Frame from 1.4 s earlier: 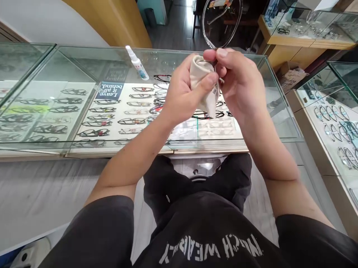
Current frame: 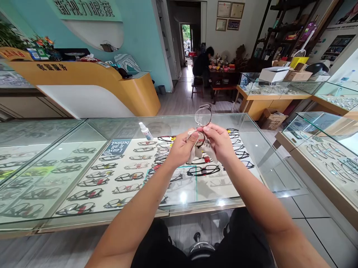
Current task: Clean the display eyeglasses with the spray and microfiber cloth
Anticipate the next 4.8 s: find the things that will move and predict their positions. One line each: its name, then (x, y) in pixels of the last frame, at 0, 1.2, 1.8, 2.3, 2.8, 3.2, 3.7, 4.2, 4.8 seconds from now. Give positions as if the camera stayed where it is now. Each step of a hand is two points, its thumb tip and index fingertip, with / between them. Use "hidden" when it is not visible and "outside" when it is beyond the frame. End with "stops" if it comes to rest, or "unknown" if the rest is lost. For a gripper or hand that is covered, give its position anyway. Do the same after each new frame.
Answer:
beige microfiber cloth: (199, 147) (198, 145) (183, 151) (173, 163) (180, 141) (187, 143) (188, 149) (189, 144) (188, 147)
round-rimmed eyeglasses: (201, 128) (202, 127) (200, 131) (182, 157) (188, 139) (193, 139) stops
left hand: (200, 133)/(201, 139) (197, 132)/(198, 141) (186, 129)/(187, 136) (184, 145)/(183, 150) (184, 131)/(184, 135) (193, 136)/(190, 137) (200, 142)/(192, 139) (192, 137)/(191, 138) (191, 132)/(187, 142)
right hand: (203, 127)/(201, 133) (202, 126)/(199, 129) (198, 139)/(193, 139) (186, 159)/(182, 158) (193, 144)/(193, 146) (193, 141)/(194, 145) (194, 143)/(197, 148) stops

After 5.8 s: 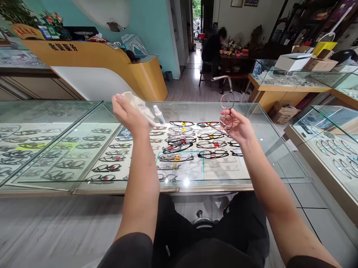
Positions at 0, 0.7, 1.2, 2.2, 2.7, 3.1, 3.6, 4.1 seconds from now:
beige microfiber cloth: (139, 107) (140, 122) (141, 129) stops
round-rimmed eyeglasses: (227, 109) (232, 110) (222, 117) (202, 109) (225, 41) (221, 36) (212, 41) (211, 51)
left hand: (161, 87)/(157, 99) (162, 106)/(147, 101) (214, 129)/(217, 128) (184, 106)/(181, 105) (186, 41)/(181, 32) (188, 50)/(176, 15) (203, 64)/(176, 32) (203, 63)/(182, 48)
right hand: (229, 109)/(226, 113) (236, 106)/(231, 109) (226, 112)/(221, 115) (222, 115)/(215, 110) (270, 53)/(264, 45) (270, 50)/(265, 36) (237, 63)/(245, 34) (225, 65)/(235, 49)

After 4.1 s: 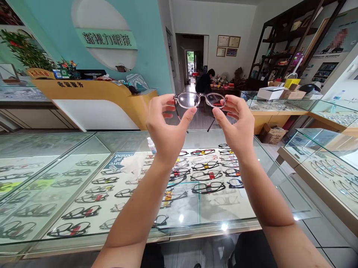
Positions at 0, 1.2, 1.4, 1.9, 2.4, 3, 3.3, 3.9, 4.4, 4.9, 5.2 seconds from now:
left hand: (195, 109)/(177, 98) (202, 115)/(180, 98) (202, 115)/(183, 99) (200, 115)/(183, 99) (196, 110)/(180, 98) (199, 112)/(185, 102) (199, 112)/(186, 104) (198, 111)/(179, 103) (198, 114)/(177, 96) (196, 117)/(177, 99) (195, 116)/(177, 101)
right hand: (214, 110)/(221, 97) (214, 114)/(220, 101) (214, 114)/(218, 102) (213, 113)/(217, 105) (214, 110)/(223, 95) (218, 109)/(226, 90) (218, 109)/(226, 90) (214, 110)/(220, 99) (214, 114)/(223, 94) (213, 115)/(223, 93) (209, 117)/(217, 94)

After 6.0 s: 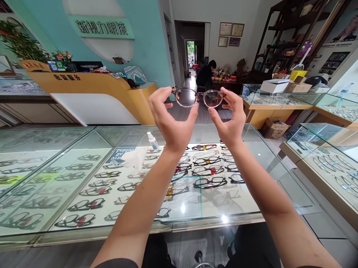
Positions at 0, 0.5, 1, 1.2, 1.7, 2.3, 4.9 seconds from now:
round-rimmed eyeglasses: (199, 98) (197, 97) (195, 99) (195, 100) (196, 101) (210, 116) hidden
left hand: (196, 107)/(171, 91) (198, 107)/(167, 89) (193, 112)/(164, 87) (194, 114)/(168, 86) (197, 112)/(175, 85) (214, 125)/(203, 94) unknown
right hand: (212, 111)/(222, 89) (214, 110)/(222, 85) (228, 100)/(218, 84) (227, 99)/(213, 91) (226, 100)/(211, 99) (214, 119)/(214, 121) (249, 103)/(266, 117)

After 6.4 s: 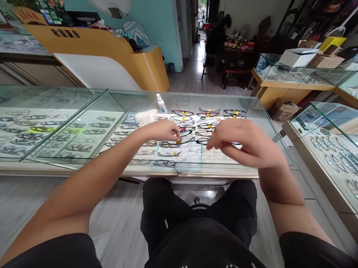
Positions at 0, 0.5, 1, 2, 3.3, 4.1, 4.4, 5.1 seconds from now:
thin-framed eyeglasses with orange tag: (181, 139) (209, 103) (210, 110) (205, 107) (192, 100) (211, 112) (216, 109) (216, 109)
left hand: (179, 140)/(177, 141) (210, 104)/(205, 106) (212, 115)/(207, 114) (205, 109)/(202, 111) (196, 100)/(193, 104) (213, 118)/(209, 118) (196, 106)/(195, 105) (172, 102)/(167, 94)
right hand: (222, 143)/(211, 156) (214, 108)/(213, 111) (210, 113)/(213, 118) (229, 103)/(232, 106) (218, 113)/(219, 114) (207, 122)/(206, 120) (210, 118)/(209, 115) (212, 116)/(210, 115)

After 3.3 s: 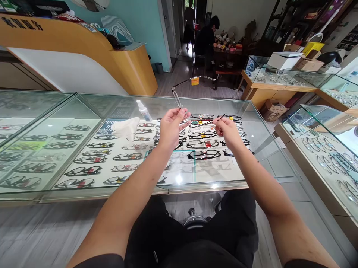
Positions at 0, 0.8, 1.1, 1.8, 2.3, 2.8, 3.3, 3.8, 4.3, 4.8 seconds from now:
thin-framed eyeglasses with orange tag: (181, 109) (204, 122) (211, 119) (210, 118) (215, 116) (210, 119) (202, 123) (199, 126) (211, 117) (212, 117)
small white spray bottle: (144, 111) (144, 111) (144, 111) (143, 106) (185, 116) (173, 120) (185, 127) (188, 127) (195, 134) (170, 114)
left hand: (186, 109)/(183, 113) (208, 130)/(202, 129) (186, 116)/(185, 113) (157, 110)/(151, 100) (188, 116)/(187, 103) (157, 96)/(175, 124) (188, 114)/(189, 131) (192, 117)/(189, 133) (203, 130)/(193, 141) (166, 104)/(177, 117)
right hand: (213, 122)/(213, 124) (200, 134)/(199, 131) (204, 129)/(202, 125) (206, 127)/(203, 125) (212, 120)/(207, 120) (211, 122)/(203, 124) (205, 129)/(196, 134) (204, 131)/(194, 137) (212, 122)/(201, 126) (215, 120)/(203, 124)

